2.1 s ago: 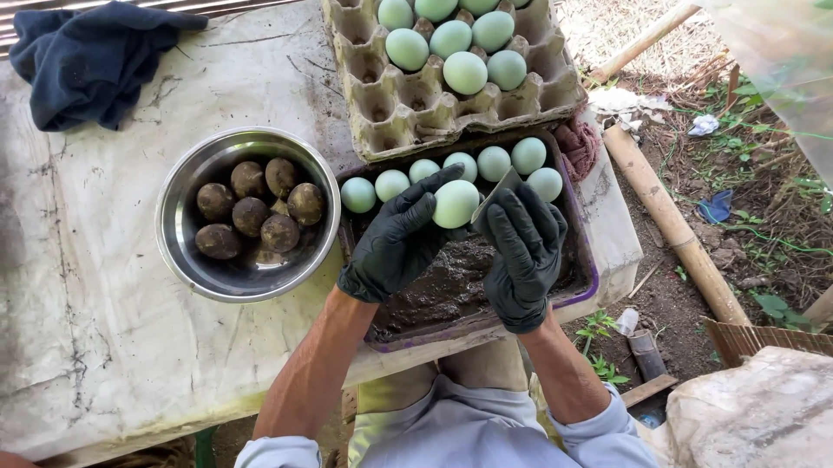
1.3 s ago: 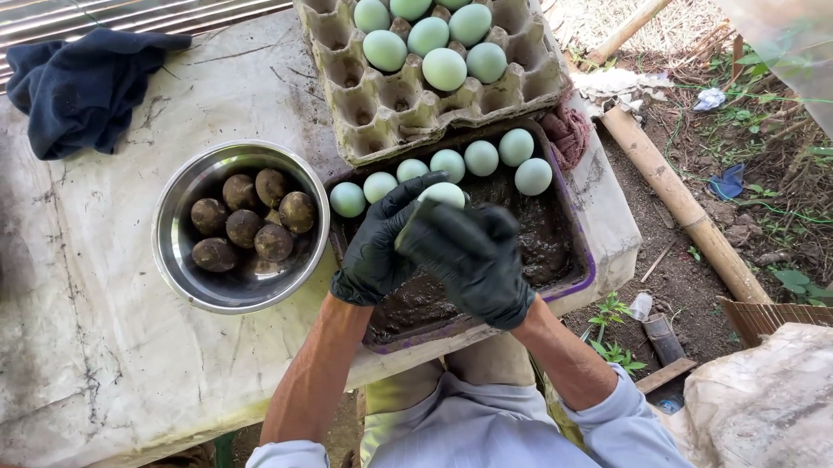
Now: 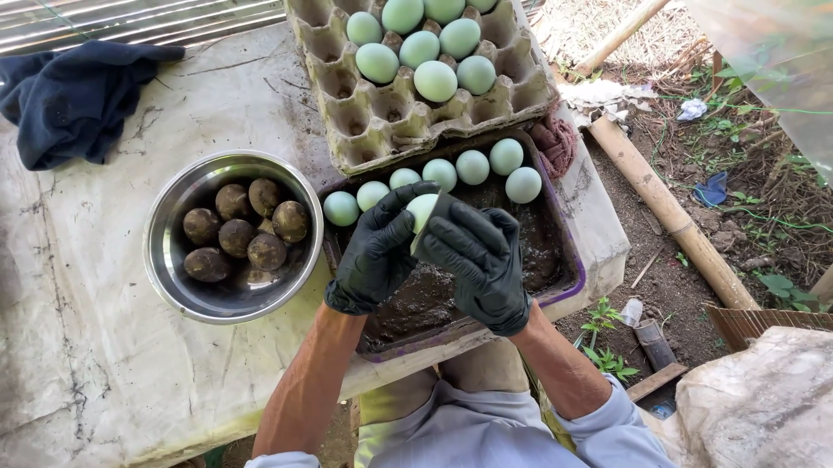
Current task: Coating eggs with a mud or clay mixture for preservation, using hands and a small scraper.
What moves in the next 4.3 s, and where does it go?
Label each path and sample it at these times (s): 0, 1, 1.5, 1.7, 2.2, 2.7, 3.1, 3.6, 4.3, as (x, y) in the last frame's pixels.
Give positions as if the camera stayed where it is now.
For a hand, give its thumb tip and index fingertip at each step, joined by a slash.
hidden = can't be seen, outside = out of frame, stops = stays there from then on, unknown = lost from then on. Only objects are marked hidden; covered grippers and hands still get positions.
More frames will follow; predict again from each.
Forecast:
small flat dark scraper: (433, 222) (450, 203) (451, 201) (453, 205) (425, 230) (423, 234) (426, 218) (444, 201) (416, 239)
right hand: (451, 242)/(439, 219) (449, 236)/(444, 211) (446, 236)/(439, 209) (449, 245)/(441, 218) (441, 252)/(434, 222) (436, 258)/(426, 224) (432, 258)/(423, 221) (433, 268)/(425, 226) (447, 259)/(431, 224)

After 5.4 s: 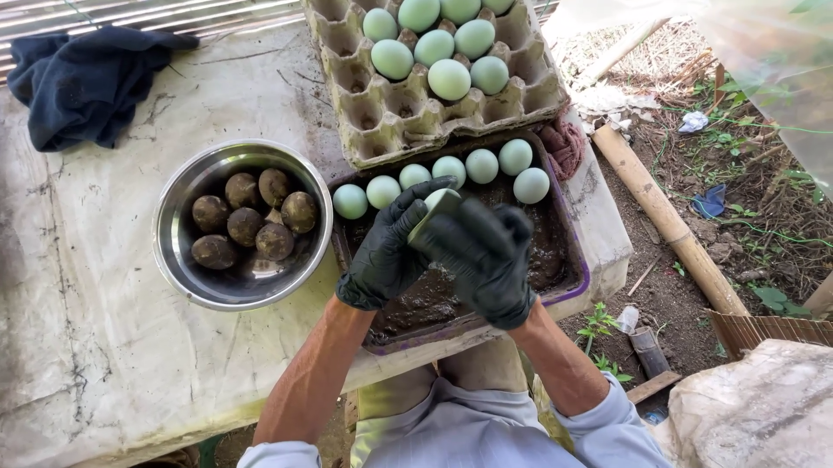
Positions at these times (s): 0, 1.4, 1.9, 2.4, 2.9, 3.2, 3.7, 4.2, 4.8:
pale green egg: (441, 208) (445, 222) (444, 215) (439, 208) (439, 224) (437, 198) (432, 197) (433, 201) (426, 199)
small flat dark scraper: (433, 221) (455, 205) (453, 208) (462, 198) (444, 203) (434, 216) (431, 212) (448, 207) (438, 215)
left hand: (423, 201)/(444, 178) (444, 215)/(455, 186) (445, 212)/(452, 183) (418, 190)/(443, 168) (427, 207)/(445, 174) (421, 200)/(440, 169) (412, 194)/(433, 170) (409, 192)/(434, 162) (418, 196)/(420, 172)
right hand: (449, 240)/(446, 216) (447, 240)/(448, 219) (447, 234)/(451, 215) (461, 253)/(443, 222) (447, 235)/(441, 209) (446, 237)/(440, 214) (444, 234)/(442, 211) (450, 239)/(444, 215) (451, 241)/(434, 211)

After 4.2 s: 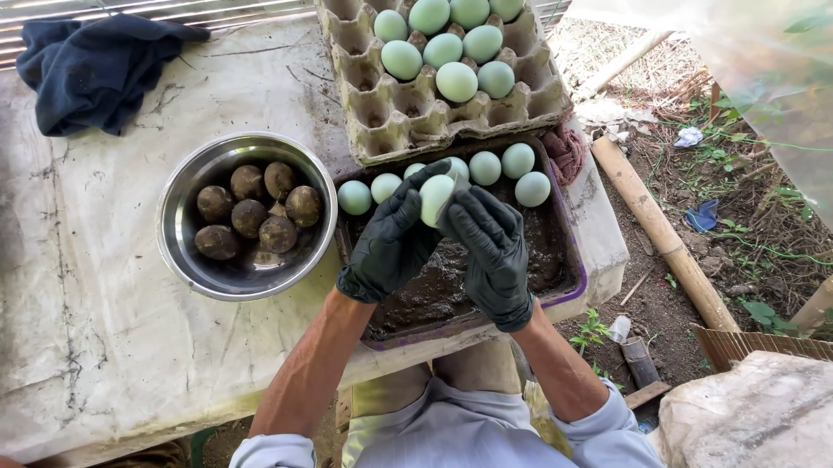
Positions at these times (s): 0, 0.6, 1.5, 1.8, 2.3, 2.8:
small flat dark scraper: (453, 205) (442, 214) (439, 212) (456, 201) (437, 209) (435, 214)
left hand: (416, 188)/(441, 160) (425, 193)/(426, 170) (430, 202)/(439, 173) (421, 194)/(432, 162) (421, 194)/(434, 182) (421, 186)/(440, 172)
right hand: (453, 238)/(448, 213) (454, 240)/(439, 210) (437, 248)/(434, 219) (450, 229)/(459, 200) (447, 234)/(443, 206) (453, 227)/(438, 201)

